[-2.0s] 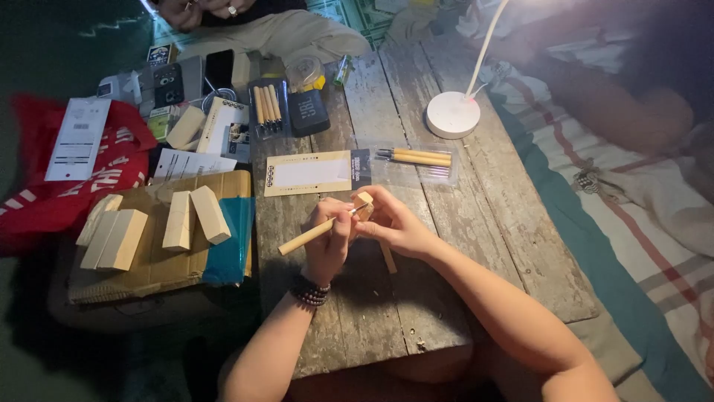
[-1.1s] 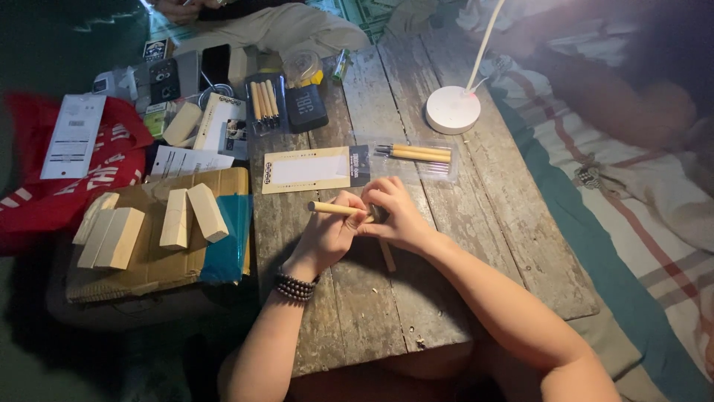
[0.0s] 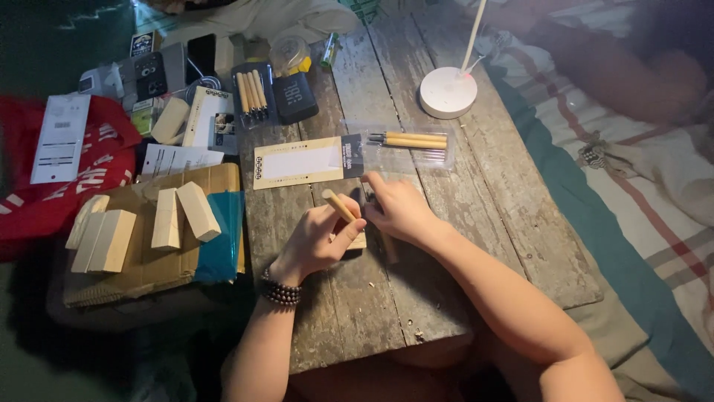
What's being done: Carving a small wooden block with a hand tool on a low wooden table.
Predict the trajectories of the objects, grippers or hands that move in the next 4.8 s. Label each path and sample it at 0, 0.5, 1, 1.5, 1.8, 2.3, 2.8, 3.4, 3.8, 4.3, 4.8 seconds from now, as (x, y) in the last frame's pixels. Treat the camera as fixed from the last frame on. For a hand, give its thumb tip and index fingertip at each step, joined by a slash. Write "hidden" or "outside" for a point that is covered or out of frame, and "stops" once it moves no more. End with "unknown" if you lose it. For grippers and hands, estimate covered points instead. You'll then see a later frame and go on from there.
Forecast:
wooden-handled carving tool: (341, 209) (354, 207) (341, 196) (345, 195) stops
wooden-handled carving tool: (387, 241) (385, 197) (413, 188) (408, 185) (408, 183) (408, 182) (409, 182) (402, 184) stops
right hand: (368, 209)/(365, 184) (379, 162)/(380, 150) (401, 138)/(388, 151) (395, 144)/(382, 156) (398, 140)/(384, 153) (400, 141)/(384, 152) (401, 140)/(383, 153) (388, 150)/(393, 172) stops

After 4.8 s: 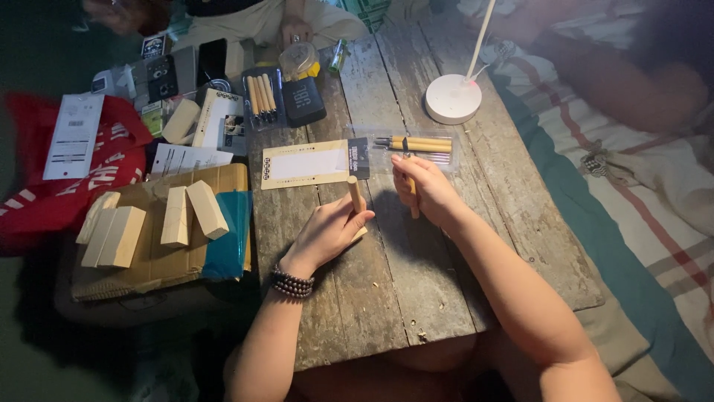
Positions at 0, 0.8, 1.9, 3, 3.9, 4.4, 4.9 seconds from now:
wooden-handled carving tool: (357, 197) (363, 204) (367, 207) (364, 208) (361, 209) (362, 209) (338, 197)
wooden-handled carving tool: (411, 184) (432, 152) (386, 154) (395, 146) (360, 160) (344, 163) (398, 171)
left hand: (370, 213)/(362, 216) (377, 218)/(362, 218) (375, 224)/(360, 225) (373, 224)/(359, 224) (375, 220)/(360, 224) (374, 221)/(357, 225) (356, 210)/(351, 219)
right hand: (394, 156)/(399, 178) (403, 136)/(417, 179) (341, 141)/(367, 187) (348, 142)/(379, 182) (327, 157)/(343, 195) (308, 166)/(326, 195) (390, 179)/(393, 159)

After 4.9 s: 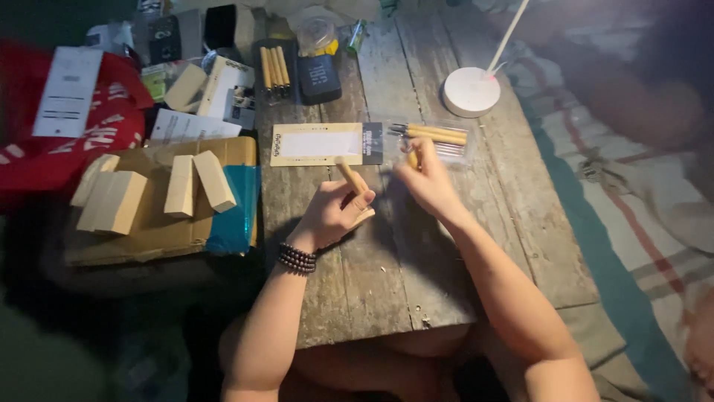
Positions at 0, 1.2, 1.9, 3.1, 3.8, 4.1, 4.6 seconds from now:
wooden-handled carving tool: (354, 180) (315, 156) (306, 199) (346, 187) (324, 181) (303, 179) (299, 188)
wooden-handled carving tool: (413, 159) (392, 201) (404, 193) (402, 199) (374, 188) (374, 209) (376, 240)
small partly carved wooden block: (363, 214) (350, 212) (366, 182) (351, 214) (351, 202) (351, 201) (359, 174)
left hand: (371, 194)/(364, 203) (328, 159)/(342, 172) (334, 172)/(334, 166) (375, 182)/(366, 197) (355, 172)/(350, 179) (325, 156)/(331, 154) (311, 164)/(317, 150)
right hand: (403, 166)/(408, 146) (356, 209)/(357, 187) (368, 193)/(386, 182) (354, 223)/(358, 219) (365, 222)/(374, 208) (368, 215)/(365, 195) (391, 178)/(385, 161)

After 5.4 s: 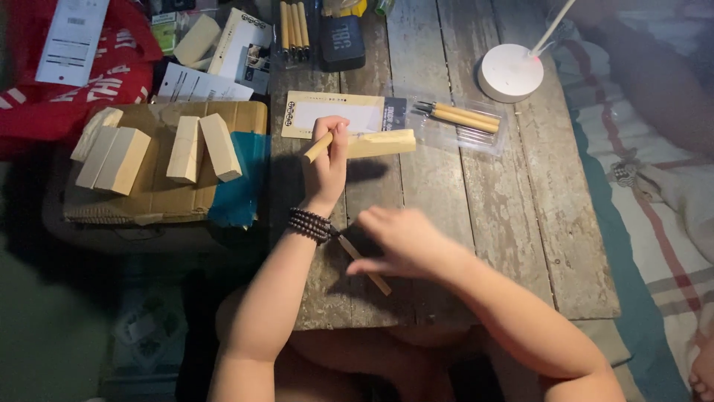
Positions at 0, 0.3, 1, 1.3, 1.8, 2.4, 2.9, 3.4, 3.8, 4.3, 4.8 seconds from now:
wooden-handled carving tool: (321, 143) (312, 157) (301, 160) (354, 180) (307, 154) (347, 135) (359, 135) (349, 129) (333, 123) (336, 123) (352, 131)
wooden-handled carving tool: (364, 264) (365, 219) (432, 172) (436, 161) (423, 172) (448, 151) (444, 147) hidden hidden hidden (464, 160)
small partly carved wooden block: (376, 144) (376, 145) (370, 135) (407, 128) (391, 176) (398, 185) (396, 175) stops
left hand: (338, 125)/(345, 126) (331, 130)/(339, 122) (316, 128)/(323, 118) (377, 152)/(376, 144) (330, 129)/(335, 122) (377, 149)/(369, 130) (379, 153)/(379, 148) (372, 144)/(369, 141) (357, 137)/(355, 134) (360, 139)/(355, 135) (376, 146)/(374, 144)
right hand: (349, 272)/(366, 233) (377, 246)/(366, 228) (416, 161)/(407, 151) (403, 161)/(421, 121) (419, 178)/(393, 159) (413, 170)/(421, 145) (414, 165)/(416, 142) outside/(376, 398) (417, 371)/(438, 373) (458, 345)/(478, 350) (429, 183)/(421, 154)

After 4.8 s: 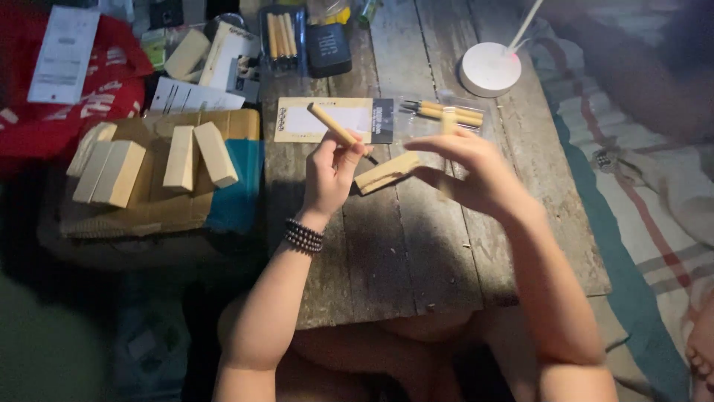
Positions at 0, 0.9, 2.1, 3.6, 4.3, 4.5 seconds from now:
wooden-handled carving tool: (339, 131) (348, 132) (369, 152) (379, 162) stops
wooden-handled carving tool: (447, 151) (431, 150) (430, 153) (429, 154) (430, 153) (451, 147)
left hand: (363, 144)/(362, 143) (369, 148)/(367, 149) (388, 165)/(383, 161) (393, 170)/(386, 168) (398, 174)/(388, 175) (395, 175)/(387, 175)
right hand: (416, 175)/(407, 148) (402, 167)/(402, 144) (407, 169)/(400, 150) (405, 169)/(399, 150) (407, 168)/(402, 150) (423, 152)/(418, 129)

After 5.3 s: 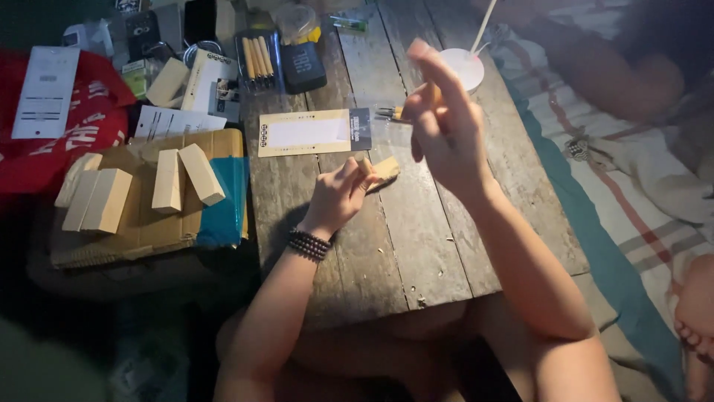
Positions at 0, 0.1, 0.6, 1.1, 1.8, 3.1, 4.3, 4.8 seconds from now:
wooden-handled carving tool: (366, 169) (364, 165) (362, 165) (342, 144) (303, 134) (354, 162) stops
wooden-handled carving tool: (433, 95) (440, 76) (445, 109) (412, 136) (368, 196) (403, 172) (409, 162) (408, 162)
small partly carved wooden block: (378, 175) (378, 175) (378, 175) (378, 178) (354, 175) (372, 183) stops
left hand: (374, 179)/(368, 168) (375, 179)/(368, 171) (373, 174)/(365, 177) (360, 152)/(358, 157) (320, 139)/(320, 144) (368, 173)/(364, 171) stops
right hand: (423, 103)/(414, 64) (428, 83)/(410, 76) (399, 87)/(385, 95) (388, 155)/(390, 150) (375, 197)/(355, 176) (392, 179)/(388, 171) stops

